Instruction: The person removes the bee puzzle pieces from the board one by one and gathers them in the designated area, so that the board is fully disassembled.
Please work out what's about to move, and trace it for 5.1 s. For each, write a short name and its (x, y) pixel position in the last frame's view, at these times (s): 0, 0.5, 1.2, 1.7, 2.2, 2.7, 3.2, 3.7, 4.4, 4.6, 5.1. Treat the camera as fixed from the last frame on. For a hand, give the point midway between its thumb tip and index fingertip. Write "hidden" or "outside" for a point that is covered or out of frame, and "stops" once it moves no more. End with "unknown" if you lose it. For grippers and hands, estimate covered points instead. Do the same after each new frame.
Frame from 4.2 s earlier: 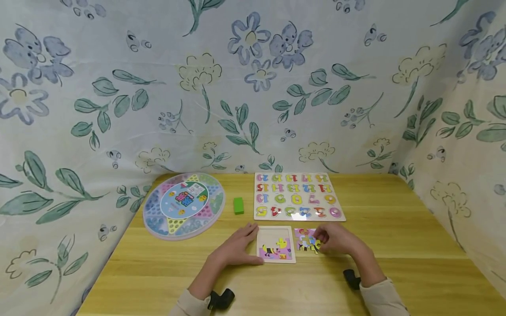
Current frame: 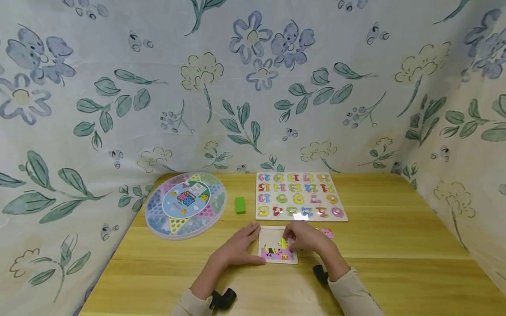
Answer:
bee puzzle piece with yellow face: (285, 244) (285, 244) (287, 244) (293, 245) (306, 245) (317, 245) (325, 244) stops
right hand: (291, 247) (292, 247) (293, 246) (300, 248) (313, 248) (324, 247) (334, 248) (339, 250) (338, 248) stops

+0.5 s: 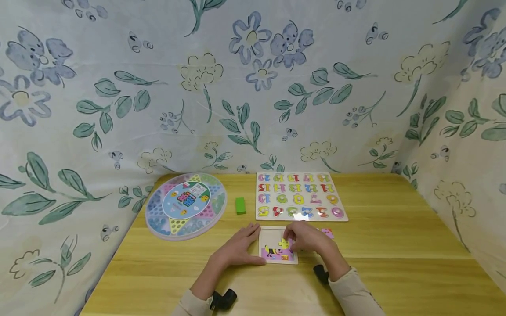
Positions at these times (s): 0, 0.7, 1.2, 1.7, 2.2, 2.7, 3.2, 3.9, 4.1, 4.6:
bee puzzle piece with yellow face: (285, 244) (287, 244) (294, 245) (306, 245) (317, 245) (325, 244) stops
right hand: (292, 247) (293, 246) (300, 248) (313, 248) (324, 248) (335, 248) (340, 250) (338, 248) stops

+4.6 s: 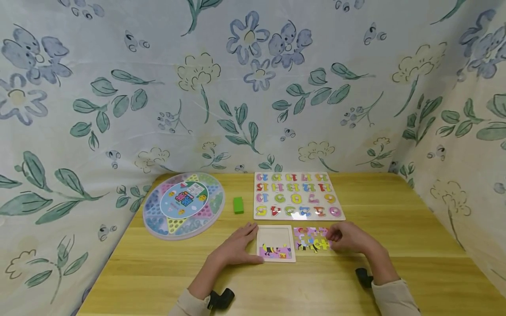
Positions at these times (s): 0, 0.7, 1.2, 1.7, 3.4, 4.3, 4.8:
right hand: (334, 246) (330, 245) (306, 245) (275, 252) (270, 254) (271, 252) (278, 252)

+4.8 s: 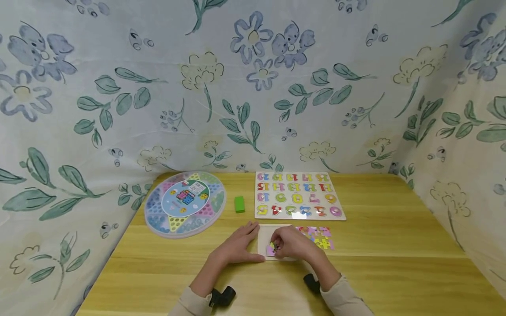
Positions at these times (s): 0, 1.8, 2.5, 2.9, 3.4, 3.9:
pink corner puzzle piece with bee tail: (271, 250) (302, 256) (302, 254) (302, 253) (301, 253) hidden
right hand: (279, 251) (309, 261) (309, 258) (309, 259) (309, 256) (299, 253)

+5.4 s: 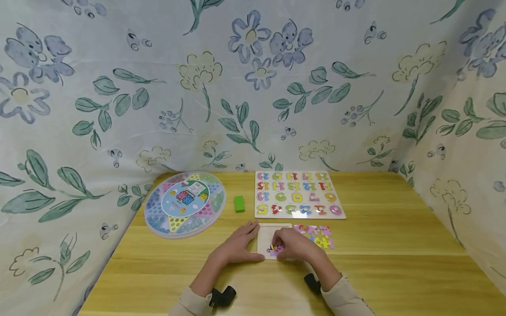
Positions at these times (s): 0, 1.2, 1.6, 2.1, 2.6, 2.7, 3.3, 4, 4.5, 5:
pink edge puzzle piece with bee belly: (275, 251) (276, 251) (276, 251) (282, 251) (297, 251) (302, 251) (313, 254) stops
right hand: (279, 254) (282, 252) (282, 252) (289, 252) (304, 252) (306, 251) (318, 255) (324, 259) stops

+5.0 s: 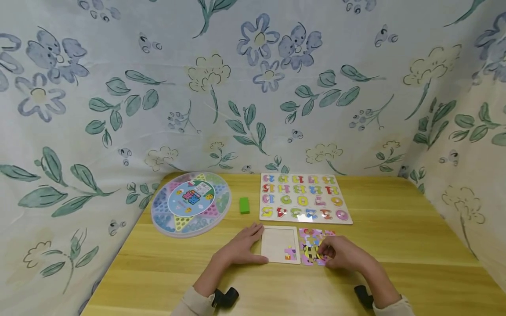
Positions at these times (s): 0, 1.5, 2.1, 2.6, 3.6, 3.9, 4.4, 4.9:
pink corner puzzle piece with orange patch: (290, 255) (290, 254) (289, 254) (288, 253) (291, 251) (295, 252) (321, 259) (329, 258)
right hand: (328, 263) (296, 255) (295, 254) (295, 253) (298, 253) (303, 254) (318, 257) (330, 261)

